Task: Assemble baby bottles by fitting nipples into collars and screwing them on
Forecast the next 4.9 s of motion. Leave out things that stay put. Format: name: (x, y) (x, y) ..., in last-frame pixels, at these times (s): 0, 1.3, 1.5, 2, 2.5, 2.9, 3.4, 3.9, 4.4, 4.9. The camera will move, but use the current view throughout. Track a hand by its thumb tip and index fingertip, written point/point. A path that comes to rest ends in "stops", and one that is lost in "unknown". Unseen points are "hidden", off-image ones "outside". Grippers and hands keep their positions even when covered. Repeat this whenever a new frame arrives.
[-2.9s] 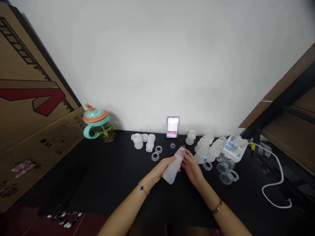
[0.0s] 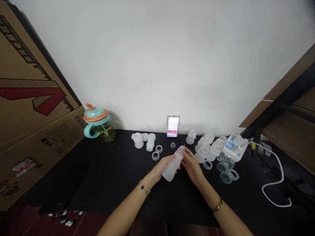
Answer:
left hand: (175, 153)/(180, 161) (174, 154)/(180, 160) (174, 154)/(179, 160) (176, 155)/(178, 159) (178, 158)/(179, 161) (178, 158)/(180, 161) (181, 163)/(179, 161) (179, 159)/(179, 163) (173, 152)/(177, 157) (172, 152)/(180, 161)
right hand: (184, 152)/(182, 147) (184, 152)/(183, 146) (183, 152)/(182, 146) (184, 153)/(182, 146) (184, 152)/(183, 147) (185, 152)/(183, 147) (184, 152)/(183, 148) (184, 153)/(182, 148) (177, 159)/(180, 146) (178, 157)/(180, 146)

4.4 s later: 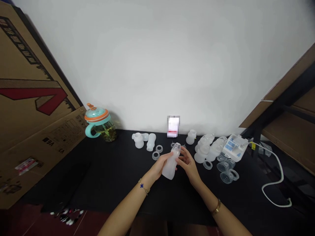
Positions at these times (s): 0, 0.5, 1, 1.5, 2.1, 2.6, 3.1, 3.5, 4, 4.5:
frosted baby bottle with clear nipple top: (171, 163) (171, 166) (171, 166) (170, 168) (170, 171) (169, 172) (169, 174) (169, 174) (169, 172) (169, 175)
left hand: (173, 152)/(177, 156) (173, 152)/(180, 161) (172, 152)/(179, 161) (173, 152)/(180, 164) (174, 154)/(181, 164) (174, 153)/(182, 164) (173, 152)/(184, 165) (174, 153)/(184, 165) (173, 151)/(181, 162) (175, 154)/(183, 166)
right hand: (177, 159)/(180, 146) (179, 157)/(180, 146) (179, 156)/(180, 147) (179, 158)/(182, 148) (177, 160)/(186, 153) (177, 161)/(187, 157) (177, 162)/(188, 166) (177, 163)/(191, 172) (175, 162)/(179, 153) (176, 164)/(180, 158)

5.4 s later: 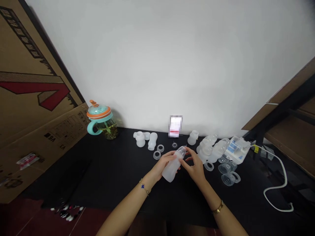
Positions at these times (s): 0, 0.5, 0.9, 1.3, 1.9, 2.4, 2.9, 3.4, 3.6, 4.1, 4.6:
left hand: (177, 155)/(179, 153) (177, 154)/(179, 155) (177, 155)/(179, 156) (176, 156)/(180, 161) (175, 154)/(179, 157) (179, 158)/(179, 157) (180, 158)/(179, 158) (180, 159)/(181, 158) (181, 159)/(181, 159) (181, 160)/(182, 160) (177, 155)/(180, 162)

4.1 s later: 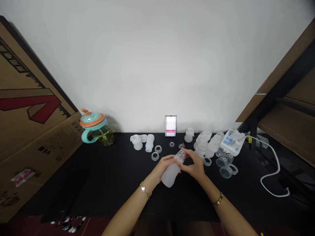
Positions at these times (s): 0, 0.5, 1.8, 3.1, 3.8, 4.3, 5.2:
left hand: (178, 159)/(179, 159) (174, 155)/(178, 160) (180, 163)/(179, 164) (180, 161)/(180, 164) (173, 153)/(180, 161) (173, 152)/(181, 162) (170, 151)/(180, 161)
right hand: (179, 161)/(181, 149) (178, 160)/(181, 146) (178, 158)/(180, 147) (183, 153)/(181, 148) (178, 159)/(180, 146) stops

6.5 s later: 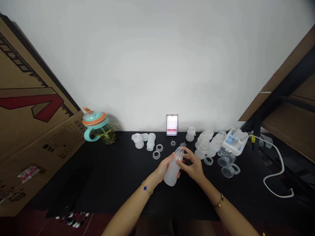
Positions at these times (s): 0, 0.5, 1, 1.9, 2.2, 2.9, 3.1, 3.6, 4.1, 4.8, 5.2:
left hand: (174, 151)/(185, 161) (173, 151)/(185, 162) (174, 152)/(179, 155) (175, 153)/(180, 156) (175, 153)/(179, 158) (174, 154)/(179, 159) (174, 153)/(180, 158) (172, 150)/(179, 155) stops

